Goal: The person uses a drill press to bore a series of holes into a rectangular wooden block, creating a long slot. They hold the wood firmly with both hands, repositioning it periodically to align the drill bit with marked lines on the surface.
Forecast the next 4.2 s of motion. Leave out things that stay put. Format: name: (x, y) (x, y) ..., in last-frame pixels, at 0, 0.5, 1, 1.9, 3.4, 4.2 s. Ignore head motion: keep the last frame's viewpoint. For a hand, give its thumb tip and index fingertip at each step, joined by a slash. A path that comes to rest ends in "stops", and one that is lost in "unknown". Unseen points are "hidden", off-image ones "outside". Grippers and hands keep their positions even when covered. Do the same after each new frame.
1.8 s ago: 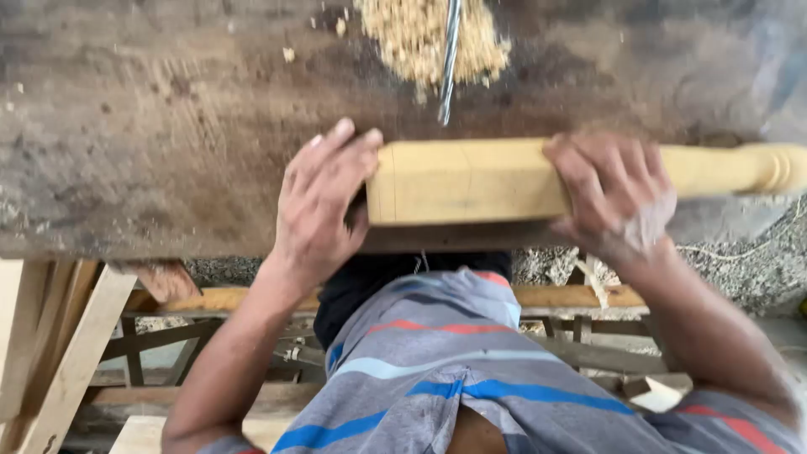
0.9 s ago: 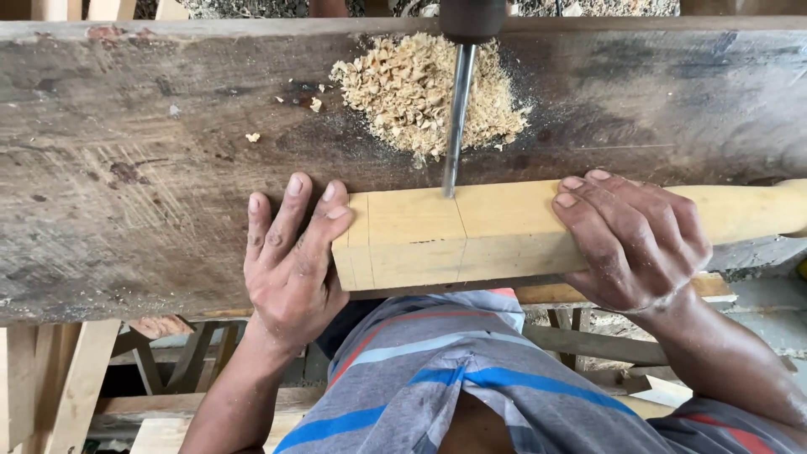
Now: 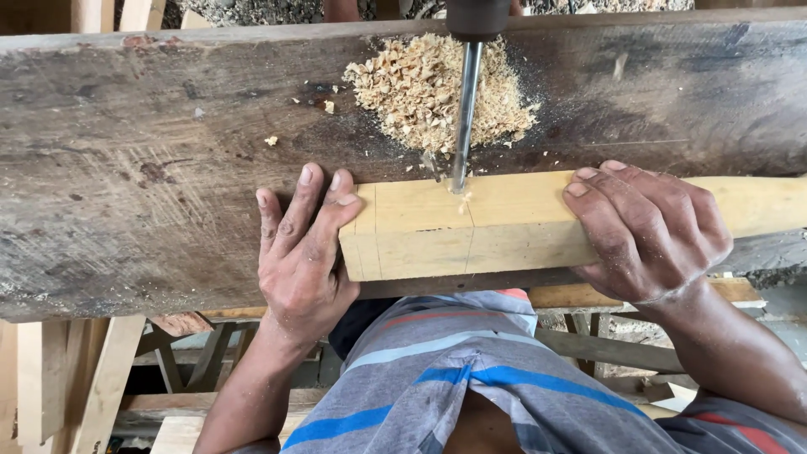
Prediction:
pale wooden furniture leg with square end: (540, 222) (543, 221) (549, 201) (544, 212) (614, 205) (617, 211)
left hand: (333, 230)/(353, 203) (325, 230)/(356, 194) (333, 211)/(350, 182) (334, 228)/(347, 189) (415, 222)/(429, 191) (411, 227)/(427, 188)
right hand: (592, 225)/(569, 187) (590, 215)/(579, 180) (592, 204)/(585, 162) (579, 272)/(575, 176) (612, 230)/(644, 179) (616, 251)/(650, 183)

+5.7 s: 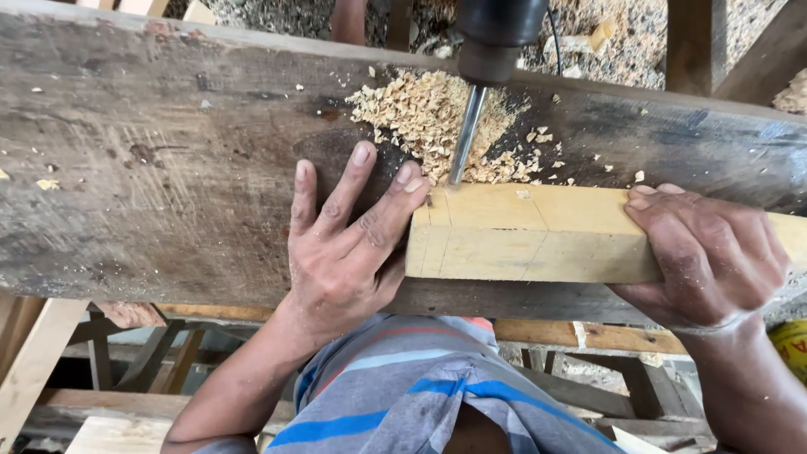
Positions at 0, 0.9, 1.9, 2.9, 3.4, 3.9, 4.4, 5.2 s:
pale wooden furniture leg with square end: (608, 235) (575, 258) (570, 242) (587, 245) (602, 233) (597, 228) (585, 228) (580, 238)
left hand: (409, 235)/(422, 187) (412, 273)/(415, 240) (385, 241)/(407, 220) (375, 235)/(412, 208) (380, 221)/(421, 190) (381, 233)/(413, 200) (381, 238)/(415, 212) (388, 241)/(415, 220)
right hand: (608, 255)/(640, 209) (570, 304)/(607, 237) (578, 289)/(602, 227) (590, 266)/(621, 218) (589, 274)/(635, 213) (585, 268)/(631, 206) (576, 280)/(618, 212) (575, 290)/(608, 222)

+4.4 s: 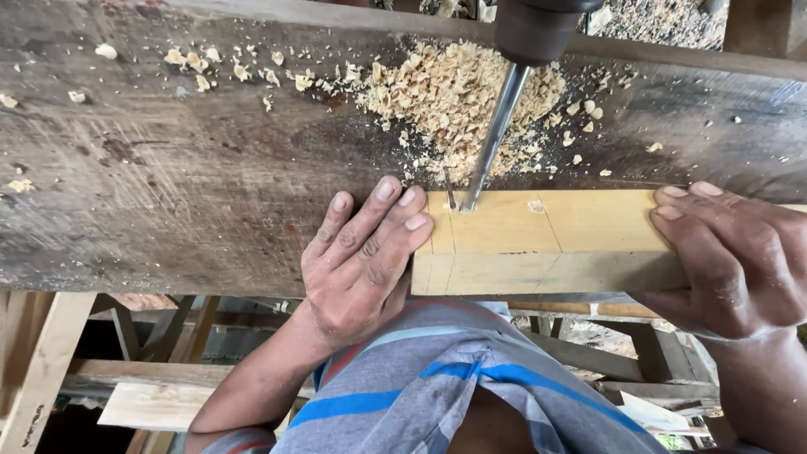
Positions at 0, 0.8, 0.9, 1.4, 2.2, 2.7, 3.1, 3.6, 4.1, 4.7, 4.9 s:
pale wooden furniture leg with square end: (625, 242) (617, 250) (622, 251) (644, 250) (640, 242) (641, 248) (585, 350) (551, 357) (558, 292) (556, 260) (562, 253)
left hand: (390, 251)/(427, 220) (398, 250)/(427, 227) (398, 244)/(430, 221) (404, 230)/(447, 195) (410, 226)/(434, 195) (403, 242)/(431, 210) (375, 355)/(386, 332) (431, 435)/(439, 385) (386, 296)/(399, 270) (380, 291)/(370, 229) (380, 283)/(374, 224)
right hand: (608, 293)/(662, 215) (605, 300)/(648, 224) (610, 286)/(651, 224) (633, 298)/(667, 224) (622, 285)/(671, 217) (617, 285)/(673, 218) (573, 360)/(630, 274) (571, 322)/(580, 282) (576, 329)/(577, 254) (570, 303)/(581, 228) (576, 296)/(588, 218)

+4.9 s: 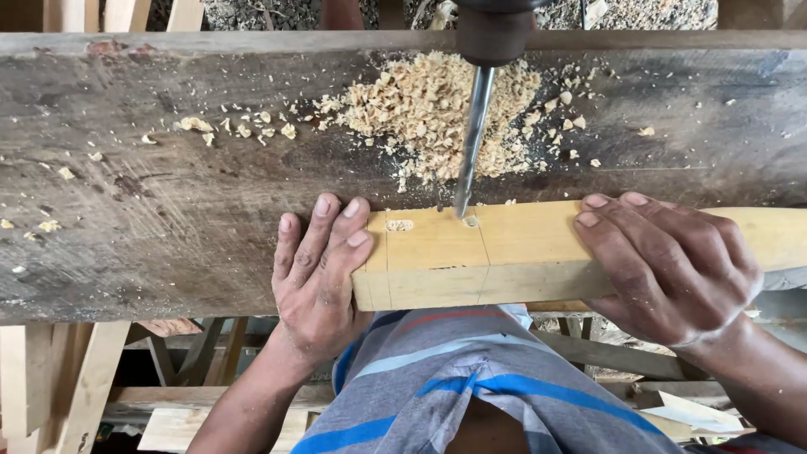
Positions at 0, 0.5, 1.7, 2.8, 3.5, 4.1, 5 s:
pale wooden furniture leg with square end: (555, 252) (554, 243) (577, 240) (546, 239) (558, 234) (570, 226) (562, 224)
left hand: (379, 295)/(370, 238) (389, 284)/(367, 233) (369, 262)/(374, 213) (384, 293)/(366, 244) (387, 285)/(374, 239) (398, 264)/(367, 195) (400, 287)/(362, 208)
right hand: (574, 295)/(579, 215) (587, 298)/(583, 207) (604, 296)/(610, 190) (579, 281)/(580, 205) (582, 285)/(591, 201) (579, 272)/(595, 185) (576, 276)/(598, 185)

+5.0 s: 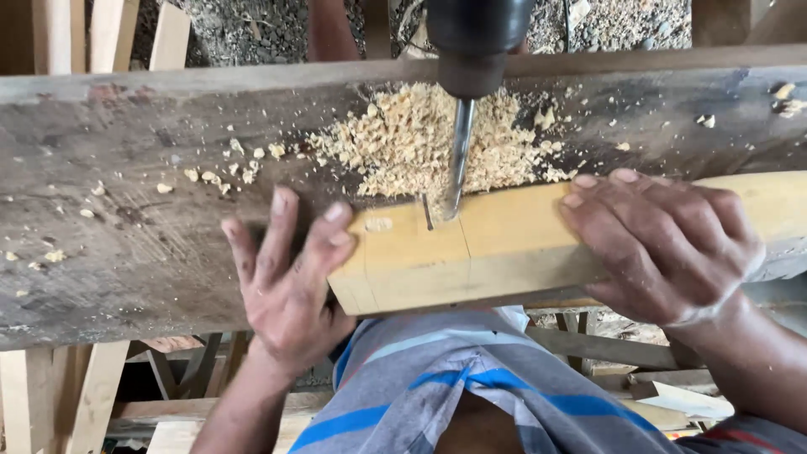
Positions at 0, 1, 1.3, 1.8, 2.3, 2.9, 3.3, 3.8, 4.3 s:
pale wooden furniture leg with square end: (540, 240) (520, 350) (502, 357) (551, 290) (553, 268) (559, 263) (564, 262) (572, 249) (567, 251)
left hand: (388, 304)/(348, 231) (316, 371)/(318, 342) (342, 355)/(358, 324) (379, 316)/(382, 286) (372, 292)/(375, 260) (368, 284)/(368, 250) (351, 281)/(366, 246) (340, 257)/(367, 228) (350, 279)/(362, 238)
right hand: (556, 287)/(573, 199) (550, 345)/(556, 270) (435, 425)/(431, 341) (662, 262)/(620, 243) (648, 228)/(643, 220) (607, 256)/(654, 211) (633, 245)/(665, 207) (641, 230)/(676, 197) (623, 236)/(671, 192)

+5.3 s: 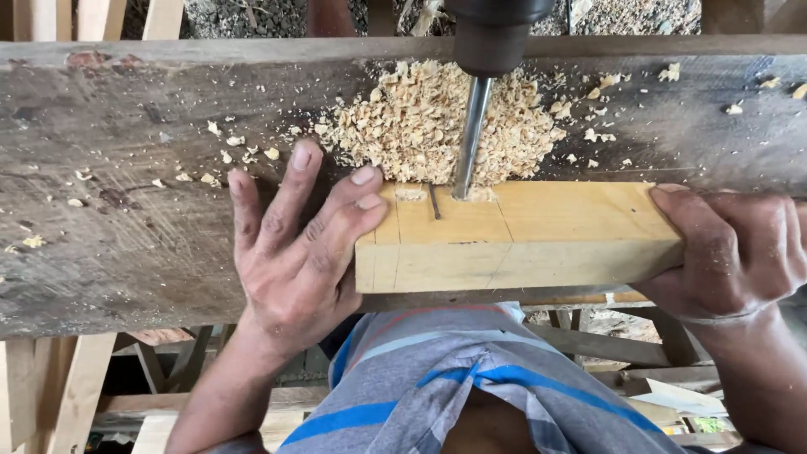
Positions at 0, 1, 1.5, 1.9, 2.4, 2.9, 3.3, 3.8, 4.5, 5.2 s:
pale wooden furniture leg with square end: (577, 235) (562, 241) (582, 237) (583, 233) (568, 235) (584, 236) (525, 238) (532, 235) (525, 252) (554, 257)
left hand: (370, 245)/(382, 199) (400, 307)/(375, 235) (353, 241)/(385, 208) (327, 233)/(381, 208) (329, 247)/(358, 213) (334, 239)/(379, 212) (341, 244)/(311, 203) (329, 262)/(322, 203) (352, 281)/(319, 239) (360, 274)/(383, 247)
right hand: (633, 234)/(669, 200) (642, 202)/(666, 179) (642, 214)/(677, 189) (635, 230)/(674, 188) (642, 234)/(658, 186) (634, 233)/(678, 183) (593, 271)/(628, 182) (577, 276)/(639, 176) (566, 274)/(631, 189) (634, 223)/(639, 210)

